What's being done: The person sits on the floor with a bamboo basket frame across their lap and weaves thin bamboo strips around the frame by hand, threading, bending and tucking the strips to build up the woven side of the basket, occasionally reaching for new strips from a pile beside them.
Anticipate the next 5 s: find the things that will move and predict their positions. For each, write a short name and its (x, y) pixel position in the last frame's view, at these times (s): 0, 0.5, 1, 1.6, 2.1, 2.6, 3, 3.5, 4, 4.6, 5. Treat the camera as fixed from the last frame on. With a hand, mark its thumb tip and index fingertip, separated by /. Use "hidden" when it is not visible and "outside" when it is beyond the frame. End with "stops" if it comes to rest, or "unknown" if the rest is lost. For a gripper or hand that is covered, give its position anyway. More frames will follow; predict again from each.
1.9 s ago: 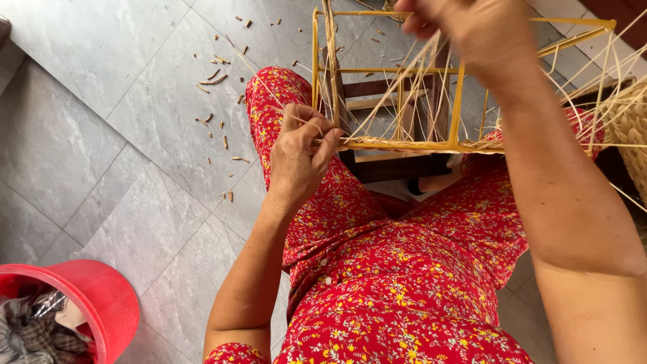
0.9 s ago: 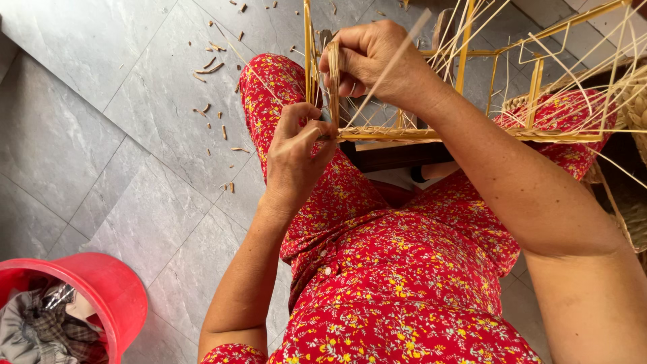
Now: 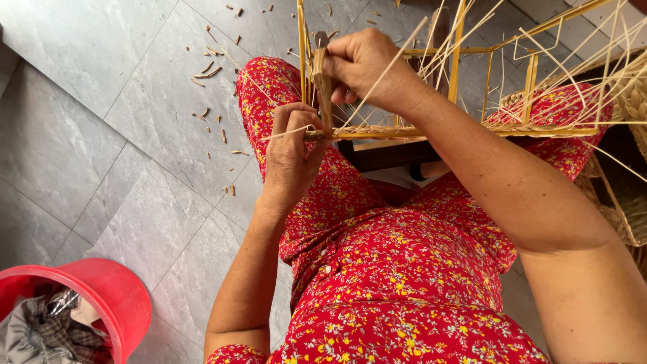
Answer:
thick flat tan straw strand: (321, 73) (327, 91) (340, 200) (399, 201) (270, 175) (324, 162) (350, 133) (349, 58) (352, 46) stops
left hand: (328, 136)/(318, 123) (330, 134)/(326, 127) (328, 131)/(320, 126) (329, 129)/(329, 123) (333, 130)/(333, 124) (334, 113)/(321, 121) (334, 110)/(322, 119) (336, 156)/(322, 143) (332, 144)/(328, 115) (328, 136)/(324, 130) (332, 125)/(328, 122)
right hand: (322, 60)/(322, 74) (377, 99)/(377, 89) (359, 236)/(354, 227) (382, 187)/(380, 204) (379, 147)/(366, 153) (425, 75)/(423, 41) (345, 104)/(325, 82) outside/(347, 3) (406, 124)/(399, 112) (548, 90)/(543, 70) (372, 78)/(353, 53)

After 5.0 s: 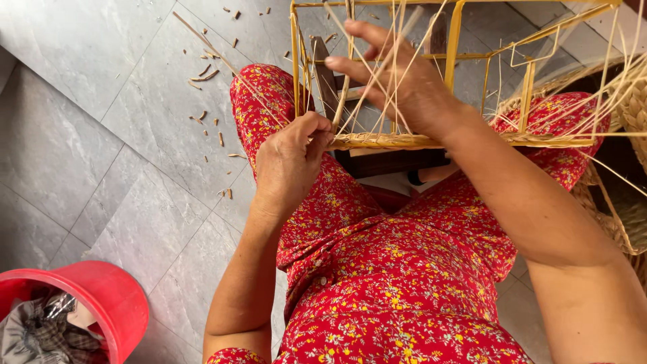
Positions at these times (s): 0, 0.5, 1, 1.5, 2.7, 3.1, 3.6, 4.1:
thick flat tan straw strand: (350, 56) (348, 83) (339, 96) (336, 107) (404, 192) (372, 223) (328, 51) (350, 74)
left hand: (326, 132)/(323, 130) (331, 154)/(322, 143) (332, 149)/(314, 149) (319, 146)/(313, 141) (332, 146)/(335, 135) (332, 157)/(330, 145) (335, 119)/(320, 131) (332, 152)/(327, 139)
right hand: (367, 86)/(347, 61) (350, 59)/(344, 73) (339, 77)/(335, 93) (413, 78)/(401, 64) (387, 181)/(381, 182) (358, 206)/(344, 210) (379, 93)/(365, 66) (354, 35)/(344, 37)

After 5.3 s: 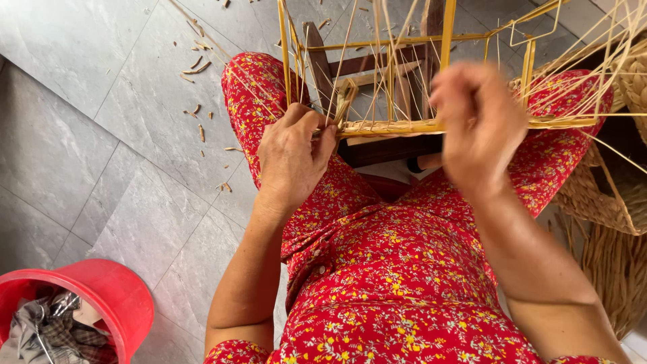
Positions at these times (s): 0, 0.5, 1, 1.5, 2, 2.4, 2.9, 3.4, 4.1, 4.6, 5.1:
thick flat tan straw strand: (346, 97) (354, 197) (394, 185) (352, 123) (338, 55) (343, 57) (346, 63) (351, 83) (347, 91) (348, 105) (370, 193)
left hand: (332, 127)/(325, 128) (331, 128)/(324, 126) (330, 128)/(330, 125) (339, 124)/(330, 128) (338, 122)/(334, 120) (341, 129)/(344, 122) (334, 127)/(340, 123) (342, 137)/(335, 129) (339, 139)/(330, 127) (333, 129)/(330, 125) (338, 125)/(332, 124)
right hand: (422, 88)/(420, 86) (375, 237)/(367, 229) (384, 176)/(383, 193) (424, 109)/(409, 107) (347, 80)/(331, 60) (361, 45)/(345, 8) (346, 52)/(332, 34) (357, 59)/(345, 75) (349, 68)/(342, 86) (405, 96)/(402, 92) (393, 231)/(393, 241)

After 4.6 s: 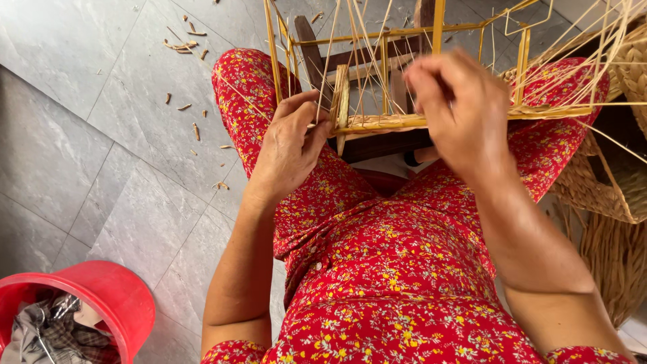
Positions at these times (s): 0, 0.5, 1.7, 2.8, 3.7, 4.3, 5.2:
thick flat tan straw strand: (342, 99) (366, 188) (357, 68) (354, 73) (342, 97) (347, 108) (345, 144)
left hand: (328, 124)/(324, 120) (332, 120)/(327, 119) (343, 123)/(331, 116) (346, 130)/(339, 108) (333, 135)/(323, 120) (337, 124)/(333, 121) (341, 122)/(332, 120)
right hand: (399, 89)/(397, 85) (390, 225)/(391, 236) (416, 80)/(411, 64) (366, 38)/(352, 32) (340, 85)/(332, 92) (368, 149)/(359, 155) (361, 155)/(354, 152)

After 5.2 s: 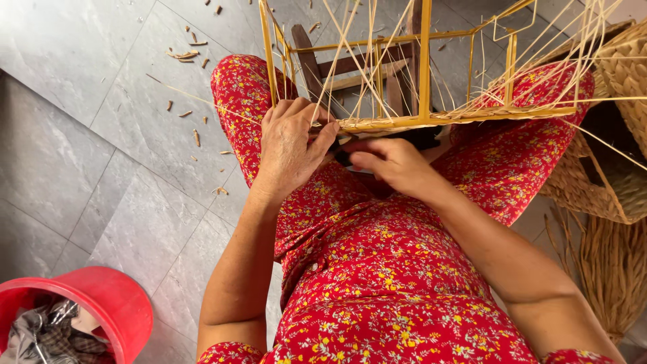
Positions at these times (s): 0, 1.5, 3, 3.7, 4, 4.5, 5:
thick flat tan straw strand: (342, 148) (341, 89) (346, 96) (347, 115) (348, 117) (373, 149) (368, 185)
left hand: (336, 124)/(327, 123) (340, 121)/(337, 117) (342, 134)/(327, 122) (337, 124)/(329, 122) (337, 120)/(330, 120) (339, 121)/(335, 119) (345, 145)/(343, 125)
right hand: (356, 157)/(350, 155) (355, 87)/(334, 71) (347, 90)/(341, 91) (398, 105)/(392, 101) (349, 136)/(337, 147) (393, 162)/(399, 159) (365, 178)/(361, 197)

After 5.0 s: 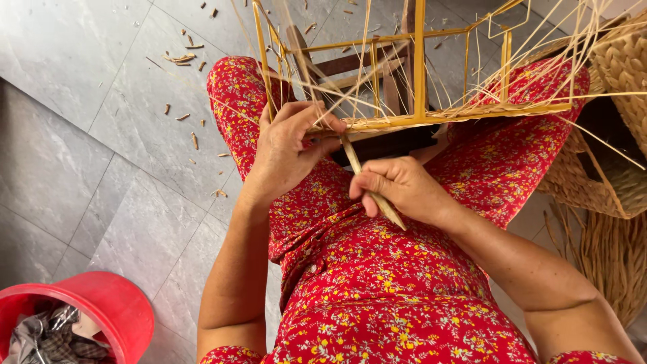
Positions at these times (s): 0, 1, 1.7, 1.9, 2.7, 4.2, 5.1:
thick flat tan straw strand: (366, 184) (364, 57) (349, 94) (347, 97) (346, 110) (395, 157) (347, 115)
left hand: (342, 145)/(340, 125) (348, 116)/(336, 111) (345, 134)/(333, 113) (342, 134)/(326, 118) (338, 134)/(331, 116) (342, 134)/(344, 123) (346, 125)/(347, 115)
right hand: (363, 177)/(359, 197) (397, 102)/(360, 94) (352, 79)/(341, 79) (346, 81)/(339, 83) (348, 101)/(336, 106) (395, 150)/(392, 168) (361, 120)/(368, 108)

